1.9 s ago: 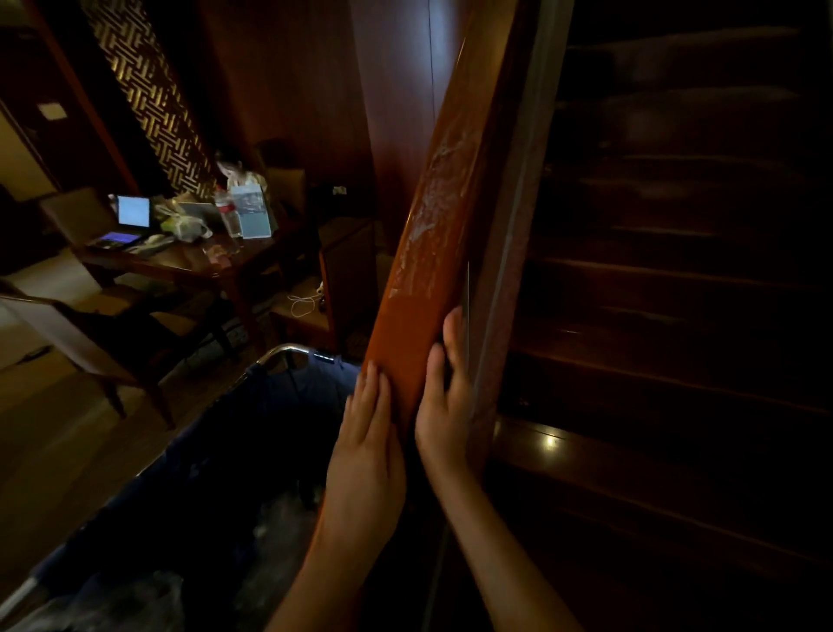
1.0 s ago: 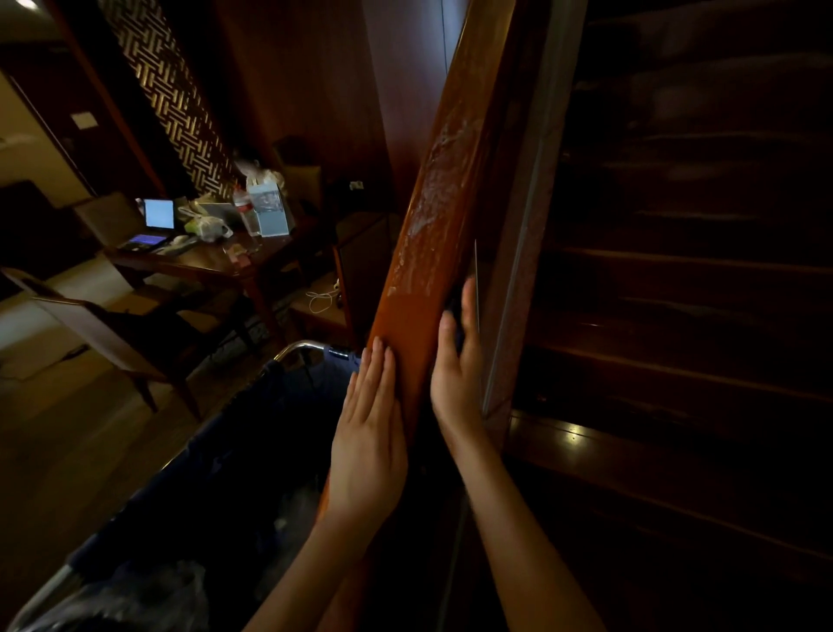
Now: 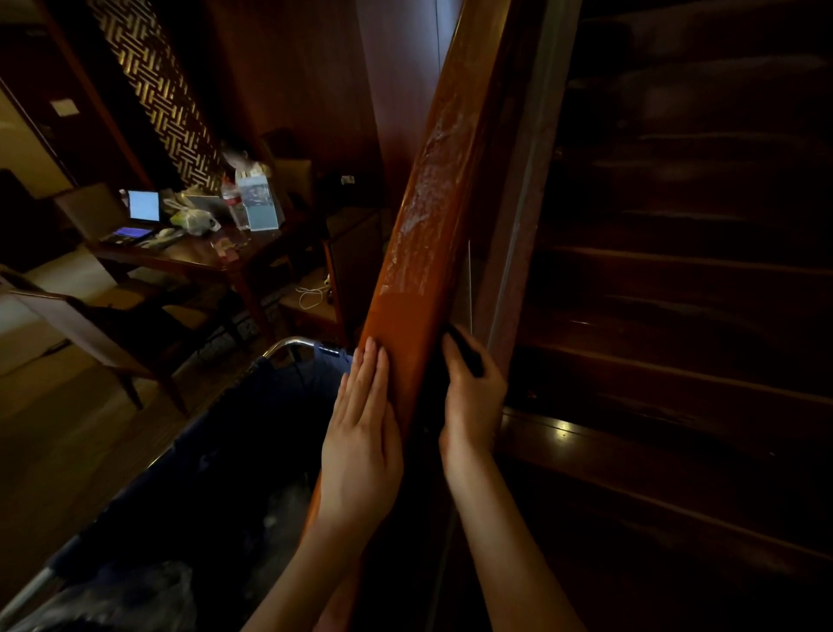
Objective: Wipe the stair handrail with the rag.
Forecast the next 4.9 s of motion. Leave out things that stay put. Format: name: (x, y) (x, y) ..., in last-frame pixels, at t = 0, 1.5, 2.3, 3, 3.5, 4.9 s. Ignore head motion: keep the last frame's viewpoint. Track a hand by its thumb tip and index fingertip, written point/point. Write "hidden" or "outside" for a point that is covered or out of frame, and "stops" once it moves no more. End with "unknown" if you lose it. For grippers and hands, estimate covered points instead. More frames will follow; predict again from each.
dark blue rag: (463, 358) (457, 314) (413, 358) (432, 354) (448, 315) (473, 209)
left hand: (389, 404)/(382, 350) (389, 408)/(383, 349) (384, 415)/(378, 365) (376, 421)/(370, 379) (380, 410)/(369, 370) (398, 360)/(399, 323)
right hand: (445, 337)/(450, 326) (448, 298)/(459, 270) (393, 371)/(372, 351) (392, 389)/(368, 359) (375, 327)/(351, 305) (430, 219)/(405, 194)

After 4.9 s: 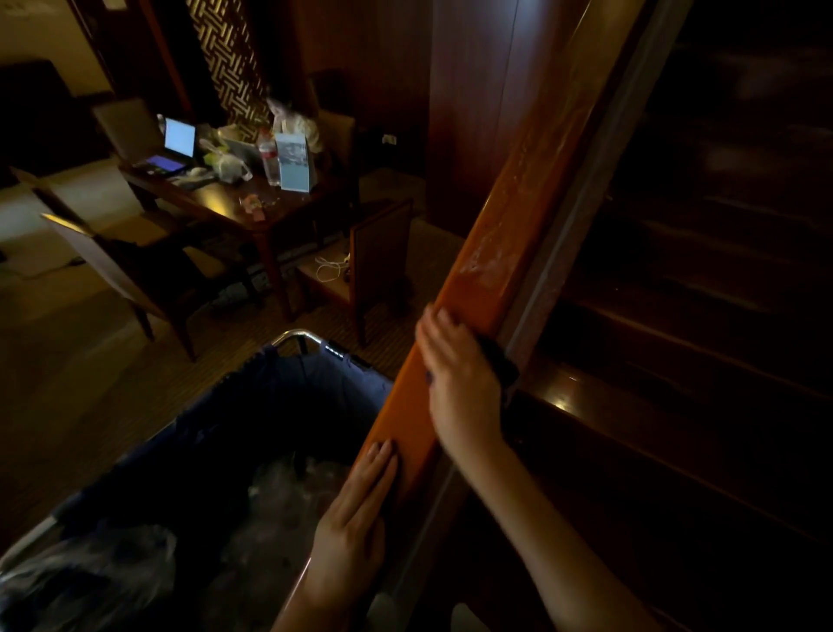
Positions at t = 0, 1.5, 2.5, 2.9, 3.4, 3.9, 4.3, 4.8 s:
dark blue rag: (489, 360) (462, 441) (525, 347) (469, 438) (466, 474) (493, 397) (485, 400) (507, 344)
left hand: (384, 499)/(393, 455) (401, 463)/(413, 419) (452, 381)/(472, 336) stops
right hand: (444, 359)/(426, 322) (451, 427)/(482, 396) (519, 281)/(540, 259) (475, 398)/(477, 377) (465, 413)/(471, 407) (485, 370)/(495, 369) (477, 381)/(471, 377) (497, 330)/(501, 329)

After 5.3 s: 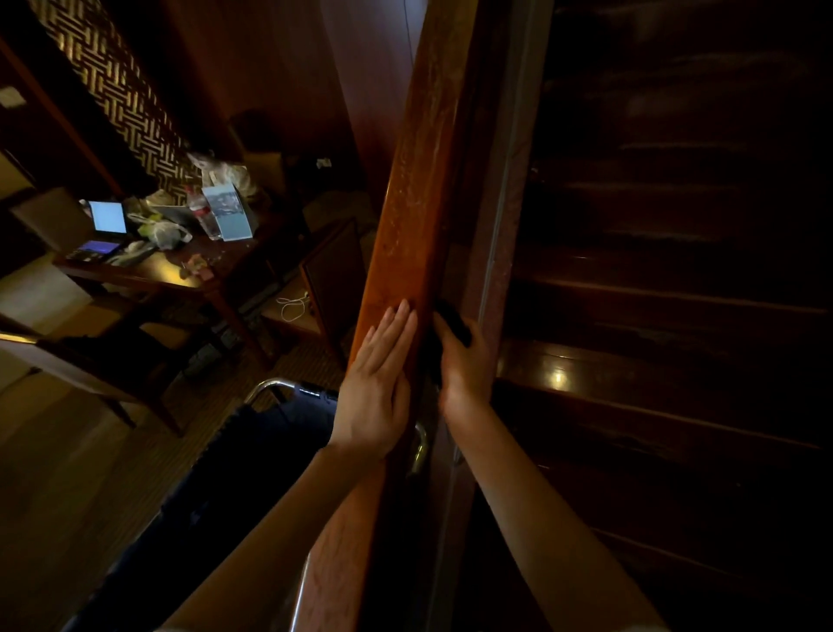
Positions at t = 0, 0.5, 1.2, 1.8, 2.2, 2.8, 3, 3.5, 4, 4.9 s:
dark blue rag: (449, 328) (453, 298) (454, 299) (425, 478) (432, 397) (384, 523) (308, 489) (237, 489) (330, 469) (356, 385)
left hand: (401, 363)/(413, 311) (409, 346)/(417, 290) (409, 346)/(417, 290) (401, 351)/(413, 294) (395, 382)/(402, 334) (356, 463)/(379, 439) (268, 495)/(310, 458) (223, 463)/(234, 452) (338, 462)/(335, 448) (360, 359)/(365, 354)
right hand: (432, 315)/(438, 311) (434, 289)/(441, 282) (442, 286)/(446, 278) (400, 463)/(412, 449) (420, 385)/(427, 375) (373, 492)/(383, 483) (295, 439)/(306, 419) (278, 404)/(291, 390) (356, 451)/(369, 423) (359, 454)/(376, 416)

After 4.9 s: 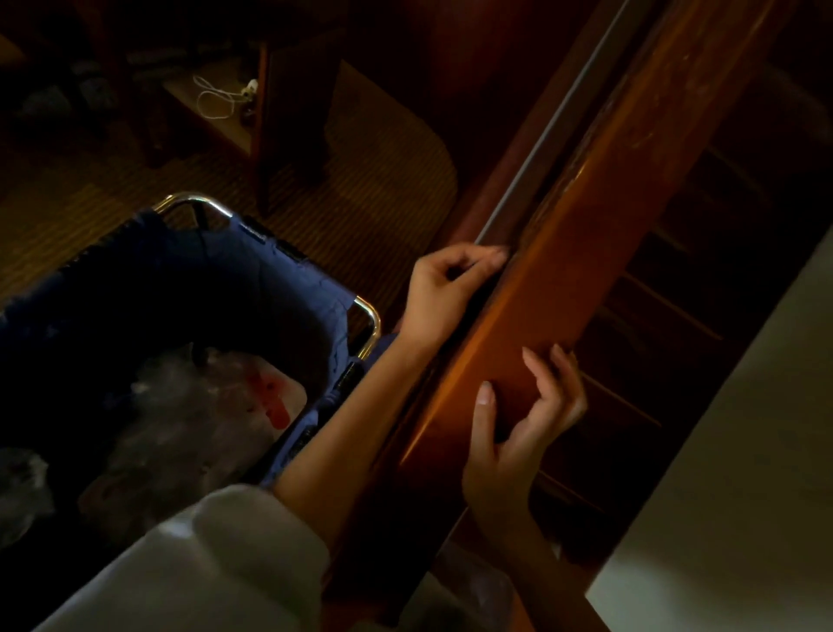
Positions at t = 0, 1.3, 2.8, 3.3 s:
dark blue rag: (474, 293) (538, 193) (433, 363) (408, 420)
left hand: (496, 265)/(505, 261) (567, 145)/(572, 146) (435, 339)/(444, 338) (442, 460)/(454, 438)
right hand: (488, 386)/(523, 350) (542, 326)/(592, 288) (523, 337)/(530, 292) (514, 339)/(513, 304)

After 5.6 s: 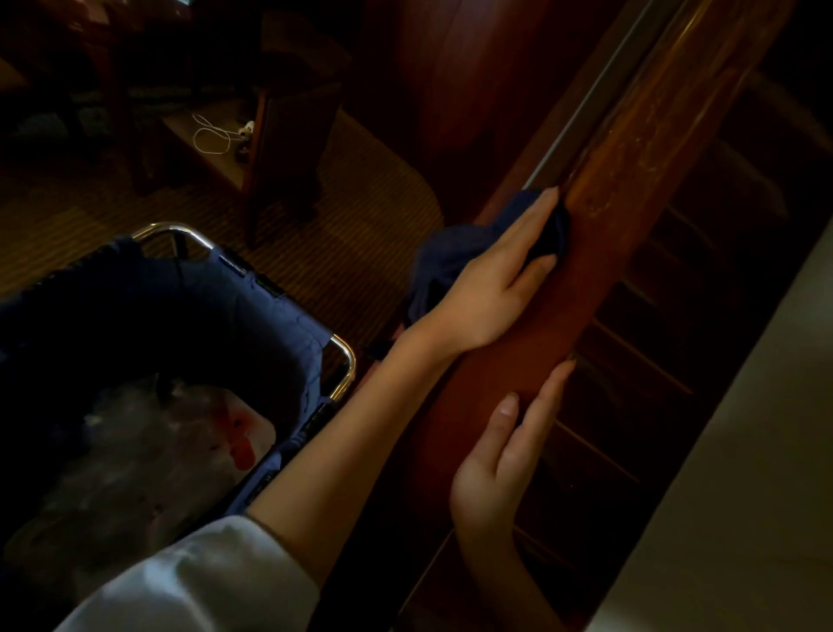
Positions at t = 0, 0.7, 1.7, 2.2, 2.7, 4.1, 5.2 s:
dark blue rag: (482, 250) (427, 402) (466, 564) (516, 417) (373, 576) (566, 371) (642, 260)
left hand: (539, 261)/(538, 196) (440, 425)/(443, 354) (464, 578)/(499, 512) (502, 518)/(539, 462) (254, 573)/(238, 510) (540, 341)/(568, 289) (608, 283)/(556, 205)
right hand: (515, 398)/(566, 364) (510, 402)/(560, 371) (484, 563)/(494, 475) (525, 434)/(526, 382) outside/(285, 614) (567, 333)/(592, 306) (664, 180)/(681, 171)

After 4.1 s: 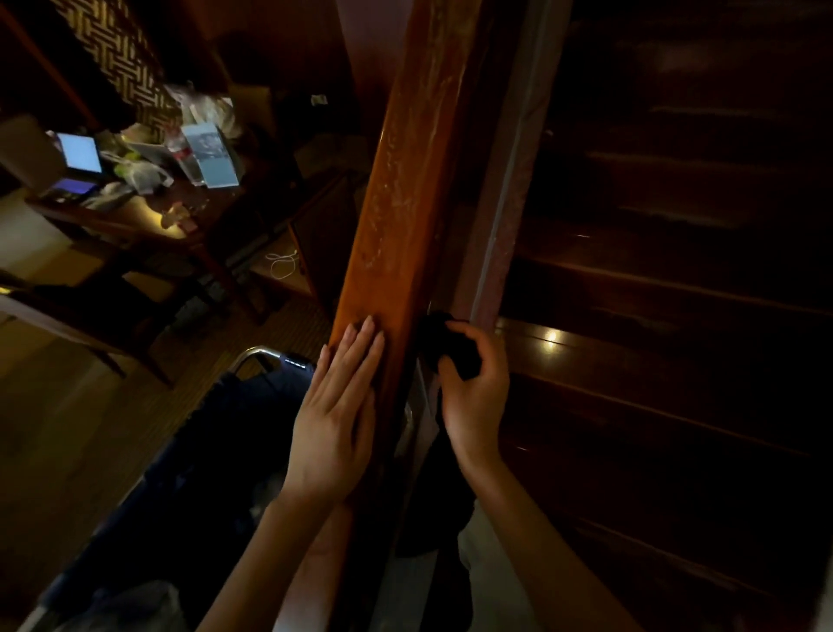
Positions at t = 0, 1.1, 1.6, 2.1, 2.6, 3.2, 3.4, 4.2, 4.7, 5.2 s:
dark blue rag: (445, 391) (464, 266) (457, 259) (463, 215) (474, 207) (476, 242) (481, 160) (490, 222) (469, 250) (469, 269)
left hand: (367, 383)/(375, 330) (416, 308)/(342, 268) (417, 312)/(341, 269) (418, 309)/(340, 270) (419, 309)/(341, 270) (419, 310)/(343, 272) (427, 305)/(344, 268) (424, 306)/(344, 269) (419, 304)/(342, 270) (421, 292)/(341, 270)
right hand: (439, 354)/(447, 322) (464, 184)/(475, 168) (456, 223)/(459, 213) (460, 192)/(463, 178) (479, 156)/(493, 131) (461, 195)/(468, 169) (501, 45)/(503, 23) (459, 212)/(463, 198) (470, 171)/(477, 159) (441, 239)/(442, 224)

